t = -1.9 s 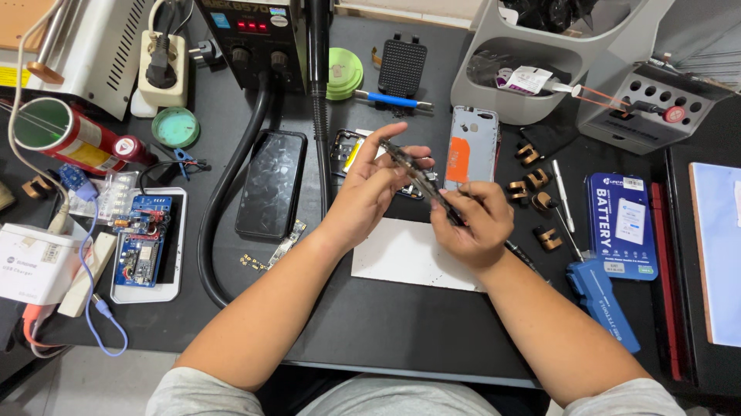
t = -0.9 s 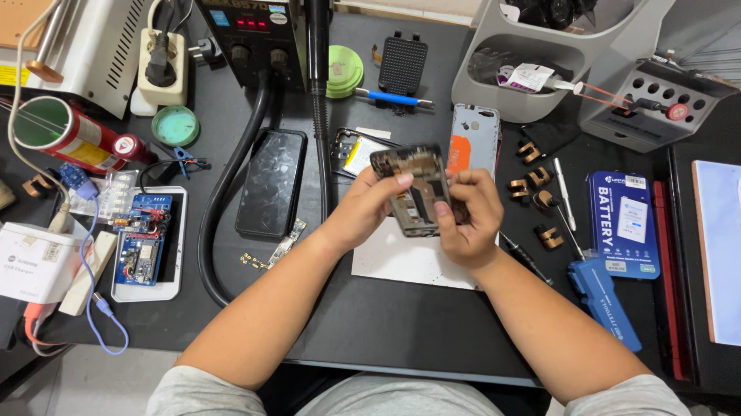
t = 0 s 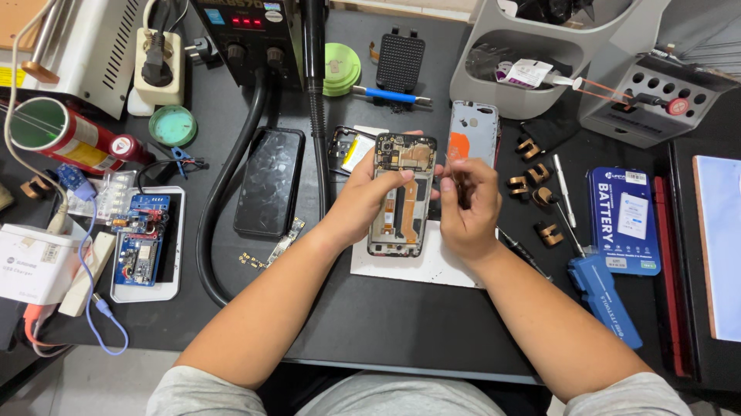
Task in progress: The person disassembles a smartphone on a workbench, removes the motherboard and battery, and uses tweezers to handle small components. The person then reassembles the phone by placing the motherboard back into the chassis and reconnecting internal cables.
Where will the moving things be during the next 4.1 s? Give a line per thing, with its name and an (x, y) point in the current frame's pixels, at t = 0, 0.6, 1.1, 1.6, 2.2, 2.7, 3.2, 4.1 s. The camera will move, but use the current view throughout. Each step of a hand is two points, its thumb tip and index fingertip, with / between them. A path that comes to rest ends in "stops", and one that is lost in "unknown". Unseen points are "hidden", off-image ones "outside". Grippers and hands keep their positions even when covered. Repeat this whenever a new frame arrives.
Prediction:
phone motherboard: (406, 154) (401, 153) (409, 159) (414, 167) (414, 168) (416, 168) (417, 168) (412, 165)
metal tweezers: (462, 190) (449, 193) (489, 188) (487, 191) (483, 189) (487, 183) (486, 178) (483, 179)
left hand: (406, 175)/(419, 137) (399, 174)/(415, 137) (404, 180)/(424, 146) (410, 189)/(424, 164) (408, 190)/(422, 165) (414, 190)/(429, 163) (415, 190)/(431, 162) (409, 185)/(415, 161)
right hand: (447, 180)/(454, 165) (462, 179)/(451, 166) (462, 167)/(459, 156) (458, 173)/(473, 171) (454, 174)/(466, 168) (459, 169)/(471, 166) (461, 167)/(469, 161) (454, 172)/(456, 164)

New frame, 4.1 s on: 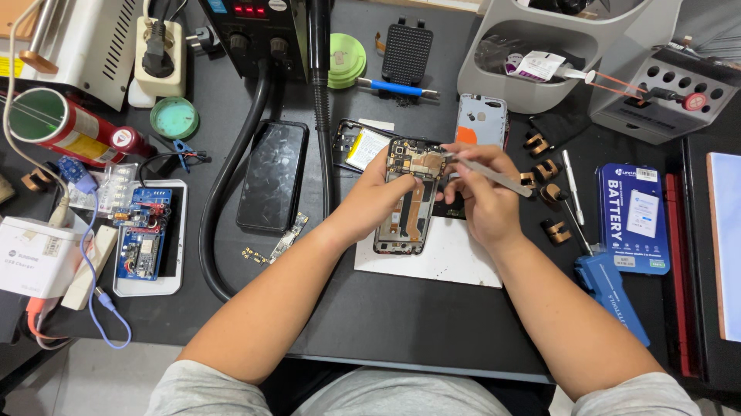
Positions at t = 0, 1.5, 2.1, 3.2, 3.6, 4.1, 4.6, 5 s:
phone chassis with orange flex cable: (408, 199) (430, 241) (430, 251) (415, 247) stops
phone motherboard: (418, 159) (461, 132) (444, 143) (416, 166) (414, 164) (405, 159) (401, 153) (412, 163)
metal tweezers: (491, 174) (516, 172) (499, 179) (481, 188) (480, 186) (478, 187) (483, 185) (486, 184)
left hand: (414, 180)/(421, 155) (428, 271)/(453, 209) (419, 287)/(457, 225) (425, 171)/(423, 161) (427, 174)/(424, 161) (417, 162)/(417, 156) (408, 159)/(405, 146) (421, 171)/(417, 156)
right hand: (461, 167)/(464, 159) (484, 142)/(496, 138) (465, 156)/(476, 153) (444, 175)/(452, 168) (443, 173)/(448, 165) (444, 173)/(448, 165) (450, 165)/(454, 154) (465, 162)/(456, 139)

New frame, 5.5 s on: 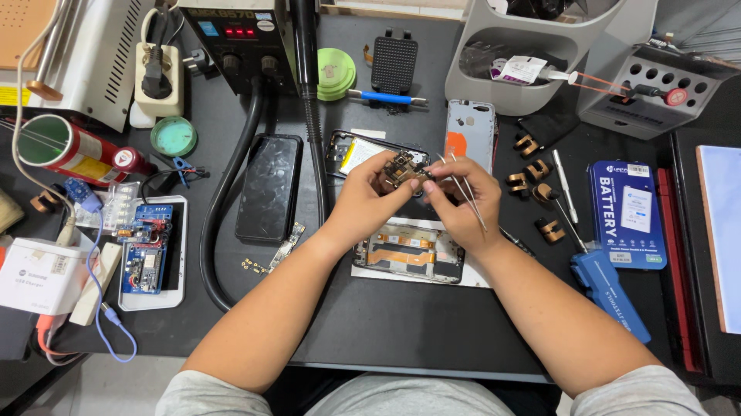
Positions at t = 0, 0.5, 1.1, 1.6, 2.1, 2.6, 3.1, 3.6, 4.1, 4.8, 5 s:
phone motherboard: (405, 172) (412, 178) (410, 178) (417, 172) (420, 173) (418, 172) (424, 165) (422, 162) (422, 165) (426, 163) (428, 162)
metal tweezers: (465, 193) (472, 192) (467, 193) (468, 190) (472, 193) (472, 195) (474, 193) (476, 191) stops
left hand: (415, 186)/(414, 169) (411, 185)/(410, 161) (410, 185)/(406, 165) outside outside (440, 183)/(414, 115) (421, 185)/(423, 145) (417, 184)/(422, 143) (417, 168)/(421, 148) (414, 165)/(419, 156) (412, 159)/(421, 154)
right hand: (426, 184)/(434, 171) (434, 179)/(445, 172) (430, 179)/(438, 173) (433, 178)/(442, 174) (433, 176)/(442, 172) (434, 175)/(444, 172) (442, 178)/(449, 170) (441, 175)/(450, 170) stops

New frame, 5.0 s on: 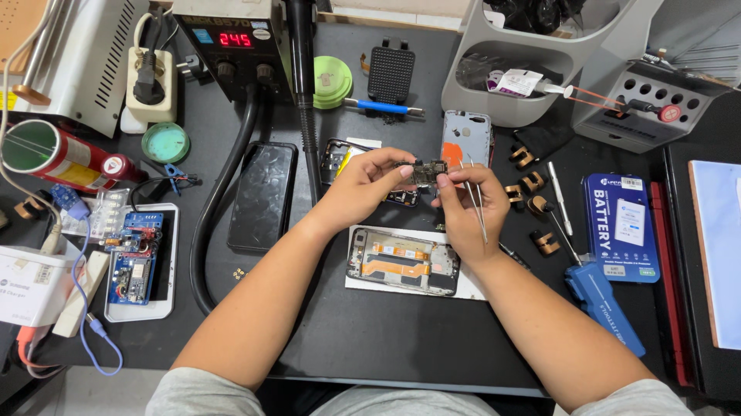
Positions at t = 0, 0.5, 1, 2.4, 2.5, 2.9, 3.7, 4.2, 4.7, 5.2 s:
phone motherboard: (424, 173) (425, 171) (426, 162) (417, 171) (410, 157) (390, 161) (388, 163) (390, 163) (381, 154) (382, 155)
metal tweezers: (476, 201) (478, 200) (478, 200) (455, 216) (457, 217) (460, 213) (459, 211) (457, 211) (492, 228) (501, 223)
left hand: (408, 170)/(417, 165) (409, 171)/(419, 161) (402, 156)/(405, 148) (416, 187)/(416, 147) (399, 168)/(413, 140) (374, 143)/(410, 146) (374, 143)/(413, 151) (394, 158)/(414, 155) (390, 148)/(407, 143) (391, 146)/(408, 141)
right hand: (438, 183)/(449, 178) (442, 178)/(453, 175) (440, 178)/(453, 174) (414, 206)/(429, 198) (416, 201)/(429, 196) (421, 195)/(429, 189) (436, 186)/(429, 178) (434, 187)/(432, 170) (487, 186)/(475, 166) (514, 207)/(515, 195)

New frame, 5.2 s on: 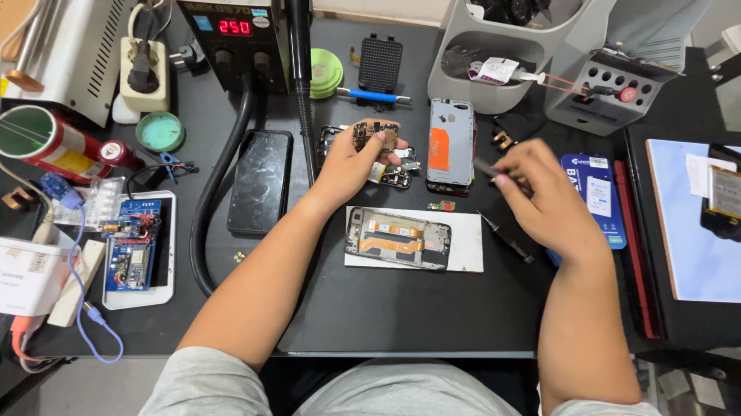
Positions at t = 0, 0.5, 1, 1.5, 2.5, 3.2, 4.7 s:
phone motherboard: (376, 138) (382, 143) (384, 144) (386, 142) (402, 141) stops
metal tweezers: (496, 174) (476, 204) (487, 193) stops
left hand: (385, 129)/(400, 125) (391, 137)/(404, 132) (381, 134)/(408, 131) (386, 132)/(406, 127) (396, 144)/(412, 135) (391, 139)/(398, 135) (394, 144)/(398, 136)
right hand: (500, 179)/(499, 170) (483, 209)/(479, 199) (462, 192)/(470, 178) (399, 169)/(423, 134) (404, 160)/(418, 130) (409, 154)/(427, 116) (407, 157)/(414, 135)

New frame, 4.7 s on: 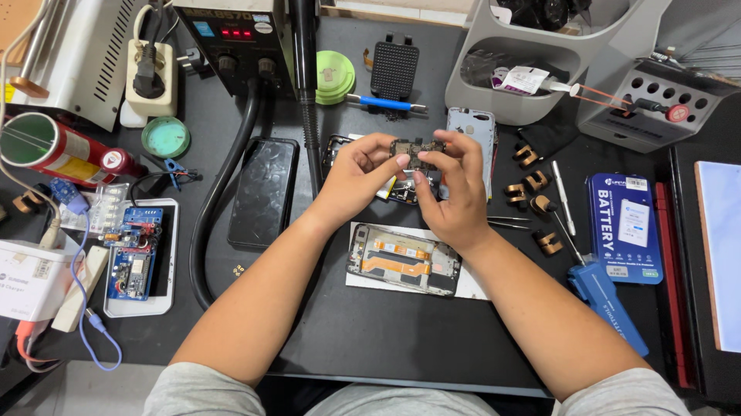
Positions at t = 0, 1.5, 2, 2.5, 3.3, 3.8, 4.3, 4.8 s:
phone motherboard: (418, 156) (433, 173) (432, 165) (431, 163) (418, 147) (420, 149) (408, 157) (410, 163)
left hand: (404, 160)/(409, 151) (425, 258)/(418, 188) unknown
right hand: (417, 175)/(425, 153) (415, 188)/(435, 152) (414, 175)/(431, 147) (410, 178)/(429, 145) (421, 170)/(444, 134) (422, 170)/(442, 135) (414, 178)/(427, 144) (408, 181)/(425, 148)

